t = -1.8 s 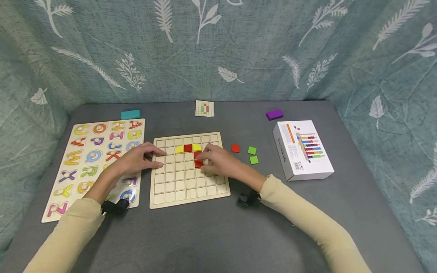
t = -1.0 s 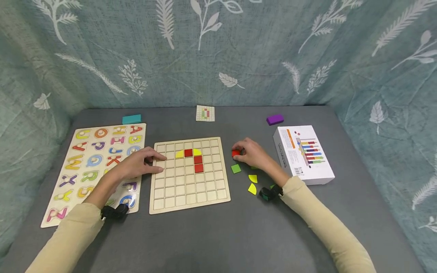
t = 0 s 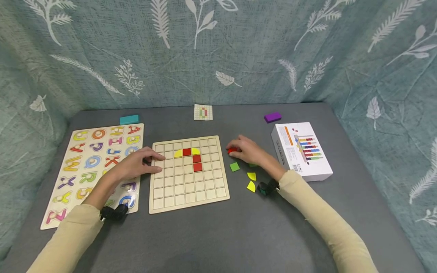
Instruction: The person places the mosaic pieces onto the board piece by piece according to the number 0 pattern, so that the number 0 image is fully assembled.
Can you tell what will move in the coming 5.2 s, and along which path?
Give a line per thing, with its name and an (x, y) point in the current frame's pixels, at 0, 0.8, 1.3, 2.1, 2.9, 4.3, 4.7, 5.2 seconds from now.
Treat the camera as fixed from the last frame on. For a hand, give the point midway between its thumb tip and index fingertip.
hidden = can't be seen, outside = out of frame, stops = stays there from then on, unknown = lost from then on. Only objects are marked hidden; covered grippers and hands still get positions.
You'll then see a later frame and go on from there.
red square tile: (232, 150) (198, 177) stops
right hand: (219, 152) (189, 179) (189, 178) (189, 176) (191, 180) (242, 175) stops

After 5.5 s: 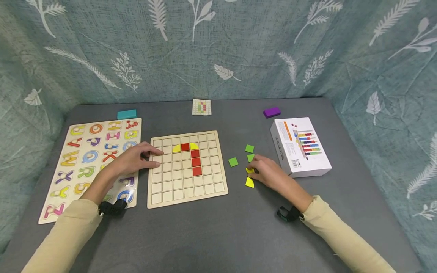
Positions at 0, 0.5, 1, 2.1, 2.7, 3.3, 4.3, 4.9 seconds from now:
yellow quarter-circle tile: (250, 171) (250, 170) (254, 165) (203, 180) (199, 183) (195, 182) stops
right hand: (238, 172) (238, 172) (241, 164) (193, 181) (189, 185) (187, 183) stops

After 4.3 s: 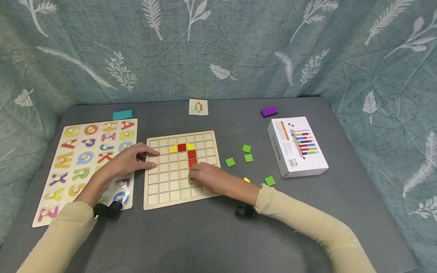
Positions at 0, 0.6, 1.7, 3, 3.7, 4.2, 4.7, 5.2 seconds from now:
green square tile: (270, 180) (270, 180) hidden (270, 181) (263, 181) (225, 178) (186, 179) (187, 177)
right hand: (184, 180) (184, 182) (245, 171) (258, 180) (249, 180) (214, 177) (177, 180) (177, 179)

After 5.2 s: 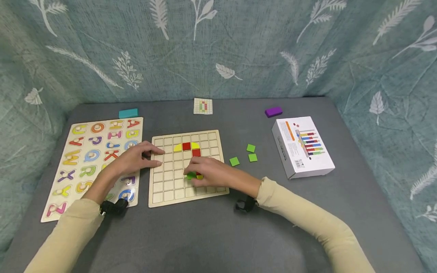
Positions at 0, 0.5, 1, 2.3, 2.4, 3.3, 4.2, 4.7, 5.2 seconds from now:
green square tile: (191, 175) (189, 180) stops
right hand: (181, 177) (181, 181) (182, 182) (183, 183) (183, 183) (246, 177) (245, 178) stops

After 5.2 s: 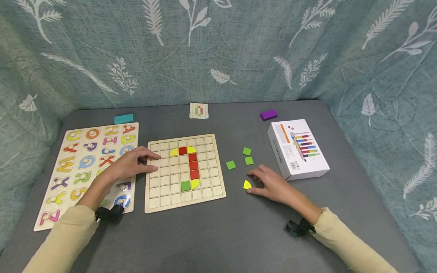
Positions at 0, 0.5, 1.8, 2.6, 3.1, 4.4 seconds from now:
yellow quarter-circle tile: (247, 185) (247, 185) (249, 184) (215, 174) (191, 178) (183, 173)
right hand: (238, 182) (237, 182) (237, 184) (207, 174) (183, 177) (173, 174)

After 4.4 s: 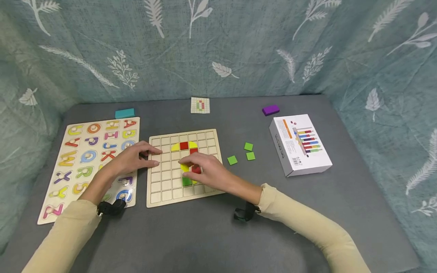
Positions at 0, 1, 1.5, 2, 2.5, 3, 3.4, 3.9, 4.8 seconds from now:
yellow quarter-circle tile: (184, 168) (173, 185) (174, 184) (174, 182) stops
right hand: (175, 169) (166, 185) (169, 184) (170, 182) (175, 184) (194, 165) (229, 136) (237, 143) (235, 147)

